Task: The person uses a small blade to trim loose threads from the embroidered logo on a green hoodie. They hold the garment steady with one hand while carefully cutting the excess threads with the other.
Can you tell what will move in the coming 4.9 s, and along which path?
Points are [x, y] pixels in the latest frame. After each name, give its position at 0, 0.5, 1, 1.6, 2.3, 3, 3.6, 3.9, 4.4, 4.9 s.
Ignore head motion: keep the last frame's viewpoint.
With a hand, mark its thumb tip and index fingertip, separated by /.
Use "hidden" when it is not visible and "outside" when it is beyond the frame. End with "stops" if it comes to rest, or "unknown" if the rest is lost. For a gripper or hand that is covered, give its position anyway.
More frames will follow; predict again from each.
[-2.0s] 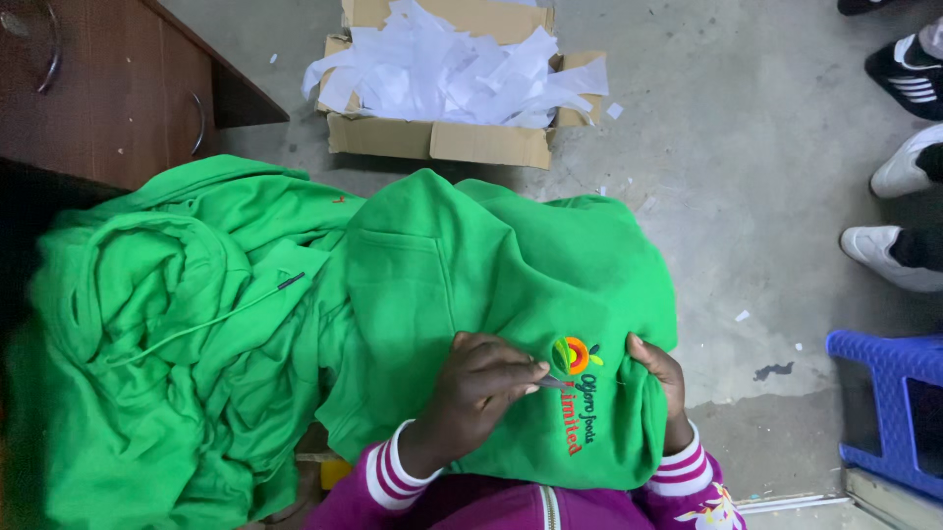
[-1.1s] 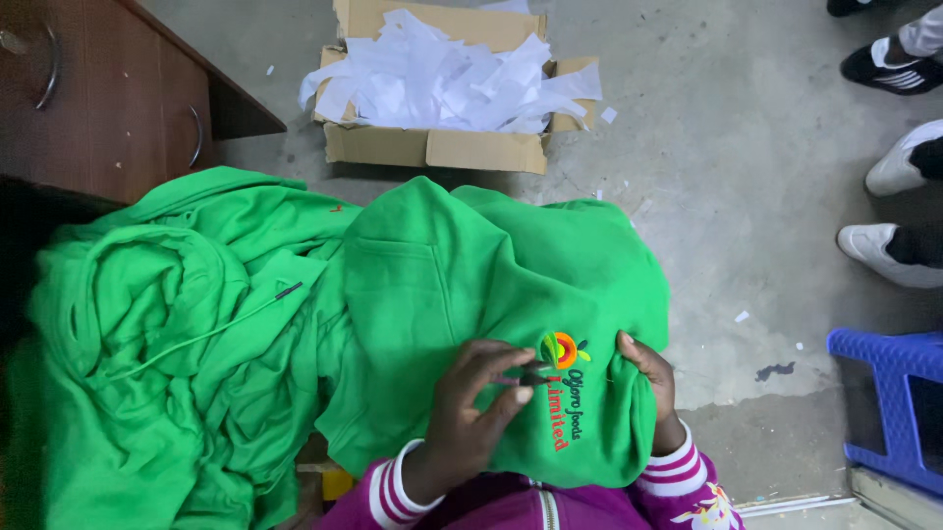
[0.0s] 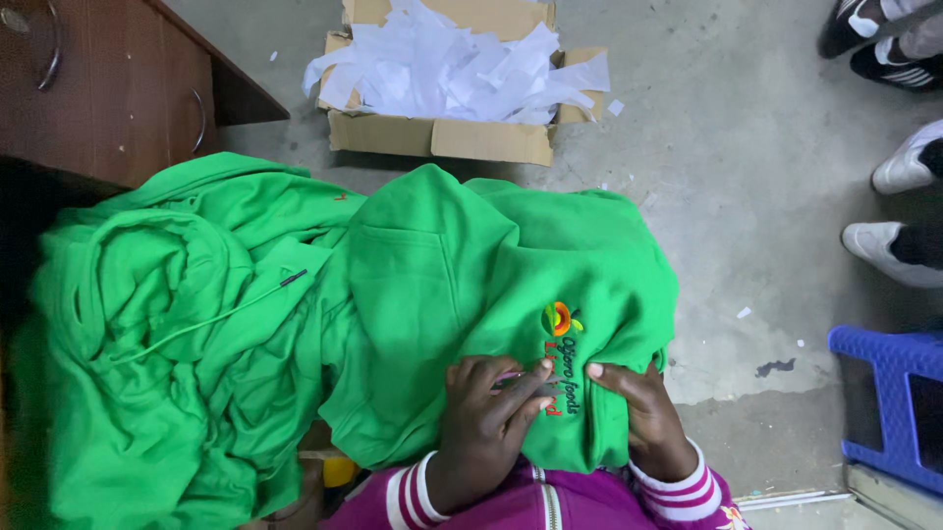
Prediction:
small thread snips: [541, 387] [543, 390] [543, 379] [535, 387] [530, 395] [526, 395] [526, 393] [531, 393] [530, 386] [522, 398]
left hand: [548, 407]/[550, 373] [548, 408]/[550, 374] [537, 398]/[538, 366] [531, 407]/[531, 373] [524, 415]/[530, 387] [520, 414]/[528, 385] [519, 412]/[529, 385] [527, 411]/[532, 381] [523, 402]/[525, 380] [524, 417]/[524, 386]
right hand: [588, 378]/[590, 338] [587, 377]/[581, 336] [586, 378]/[582, 344] [595, 374]/[571, 348] [596, 375]/[576, 347] [595, 375]/[573, 345] [596, 374]/[570, 345] [596, 372]/[568, 347] [596, 375]/[574, 340] [601, 372]/[576, 354]

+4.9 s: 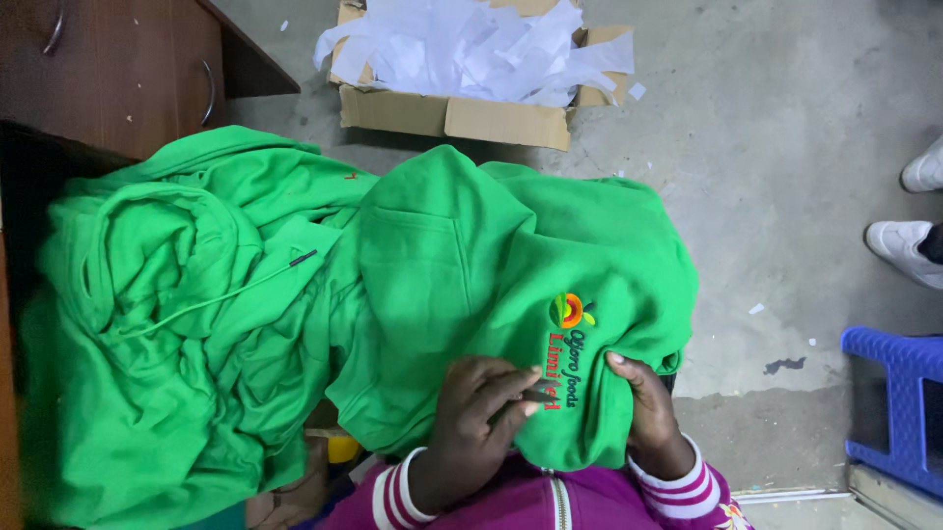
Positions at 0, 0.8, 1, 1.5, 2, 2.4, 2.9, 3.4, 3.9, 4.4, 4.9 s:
right hand: [614, 366]/[589, 346] [583, 390]/[576, 377] [576, 395]/[575, 365] [589, 388]/[577, 373] [582, 374]/[585, 338] [579, 377]/[579, 338] [590, 397]/[583, 381] [580, 382]/[586, 321] [579, 381]/[583, 323] [582, 381]/[577, 348] [582, 387]/[583, 359]

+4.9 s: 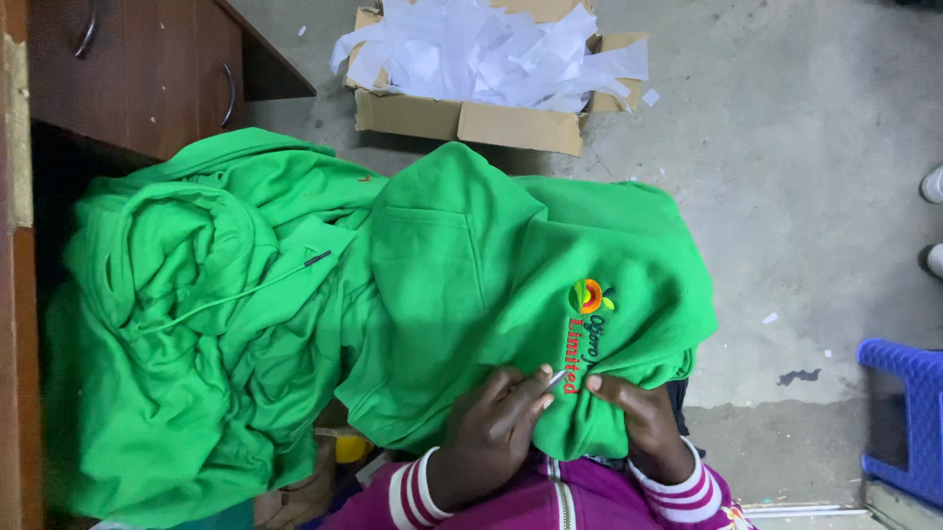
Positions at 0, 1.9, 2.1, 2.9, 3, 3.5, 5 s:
small thread snips: [554, 380] [212, 288] [107, 345] [290, 351] [317, 352] [468, 357] [561, 324]
green hoodie with embroidered logo: [523, 300] hidden [536, 280] hidden hidden hidden hidden
green hoodie with embroidered logo: [217, 284] [217, 284] [216, 306] [496, 293] [512, 294] [520, 294] [518, 286]
left hand: [546, 407]/[550, 379] [235, 312]/[203, 295] [127, 353]/[103, 371] [534, 439]/[567, 402] [468, 396]/[491, 352] [494, 359]/[505, 332] [570, 352]/[567, 296]

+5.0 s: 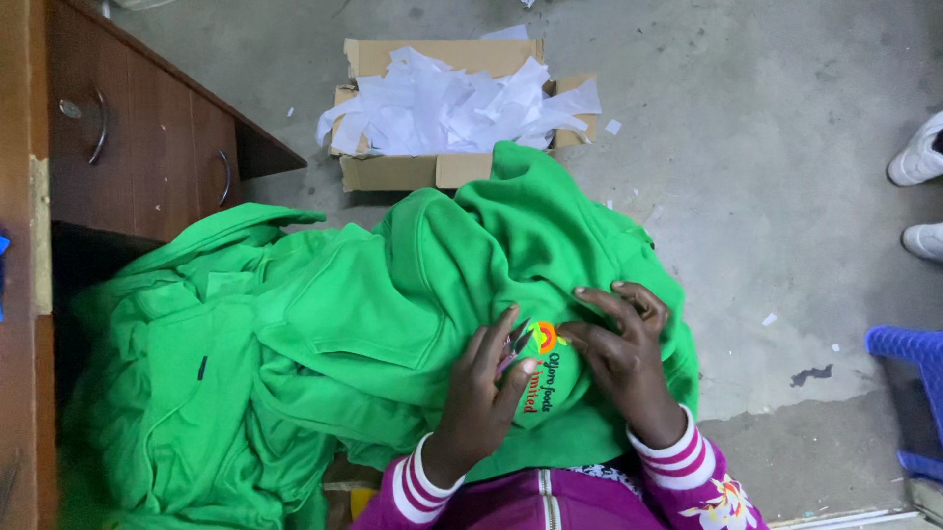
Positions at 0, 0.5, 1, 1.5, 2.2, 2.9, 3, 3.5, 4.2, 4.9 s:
small thread snips: [516, 344] [557, 352] [546, 351] [551, 347] [562, 338] [518, 358] [509, 358] [517, 366] stops
left hand: [526, 369]/[519, 319] [549, 384]/[551, 345] [535, 383]/[540, 344] [540, 378]/[547, 337] [548, 383]/[560, 340] [506, 379]/[511, 352] [498, 380]/[505, 353] [506, 386]/[515, 360] [495, 372]/[514, 355] [505, 379]/[515, 360]
right hand: [570, 344]/[564, 339] [584, 349]/[584, 344] [597, 342]/[591, 340] [583, 348]/[583, 329] [586, 340]/[585, 339] [563, 395]/[571, 352] [574, 377]/[569, 360] [570, 390]/[578, 363] [569, 389]/[578, 368] [575, 356]/[573, 312]

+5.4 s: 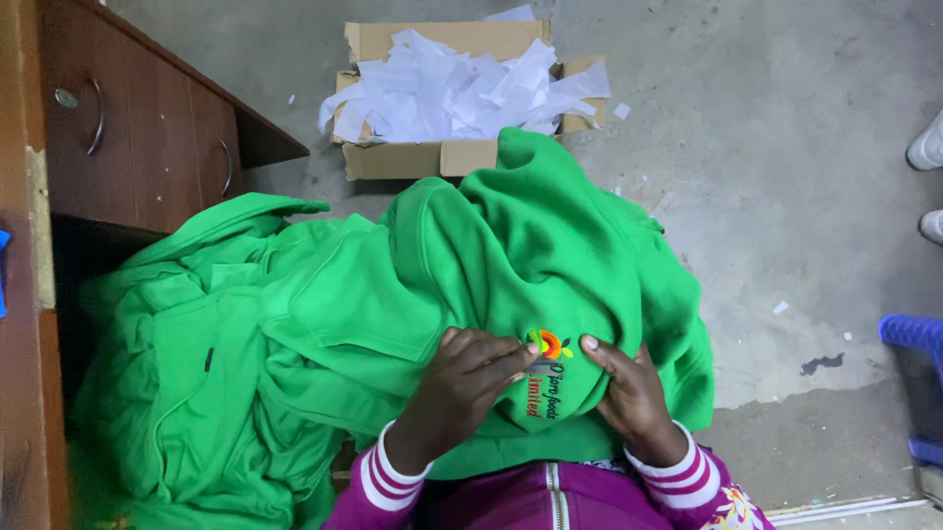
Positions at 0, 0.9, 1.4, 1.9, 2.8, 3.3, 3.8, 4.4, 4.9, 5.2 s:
small thread snips: [542, 367] [533, 357] [547, 356] [541, 330] [514, 354] [516, 361] [524, 368] [512, 354] stops
left hand: [520, 381]/[539, 360] [505, 371]/[529, 354] [518, 372]/[544, 356] [527, 353]/[534, 323] [497, 376]/[512, 350] [497, 379]/[510, 355] [506, 381]/[521, 360] [496, 369]/[505, 352] stops
right hand: [573, 385]/[585, 350] [571, 386]/[580, 356] [575, 387]/[579, 355] [547, 389]/[547, 331] [559, 376]/[564, 322] [581, 390]/[572, 374] [587, 390]/[567, 379] [558, 385]/[554, 333] stops

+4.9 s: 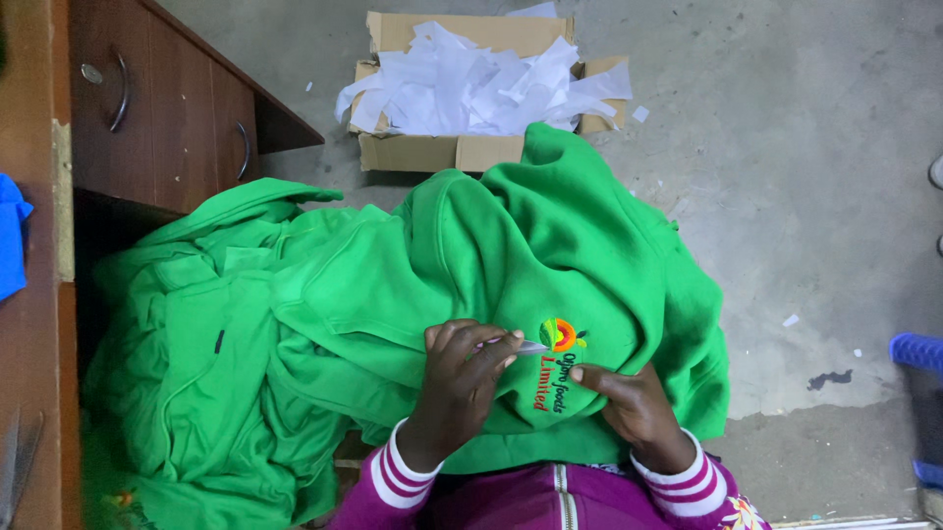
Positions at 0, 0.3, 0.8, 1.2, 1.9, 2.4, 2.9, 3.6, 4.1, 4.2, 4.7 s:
small thread snips: [529, 347] [529, 347] [530, 348] [537, 360] [541, 378] stops
left hand: [509, 361]/[522, 344] [508, 359]/[521, 344] [511, 362]/[524, 346] [517, 380]/[529, 355] [525, 395]/[536, 370] [524, 396]/[536, 370] [527, 389]/[538, 373] [523, 391]/[533, 372] [518, 396]/[534, 371] stops
right hand: [571, 383]/[568, 333] [571, 383]/[568, 334] [573, 384]/[566, 345] [590, 368]/[588, 330] [577, 376]/[596, 328] [579, 374]/[596, 333] [584, 361]/[584, 326] [574, 387]/[595, 338] [576, 383]/[594, 338] [580, 376]/[593, 338] [574, 384]/[593, 338]

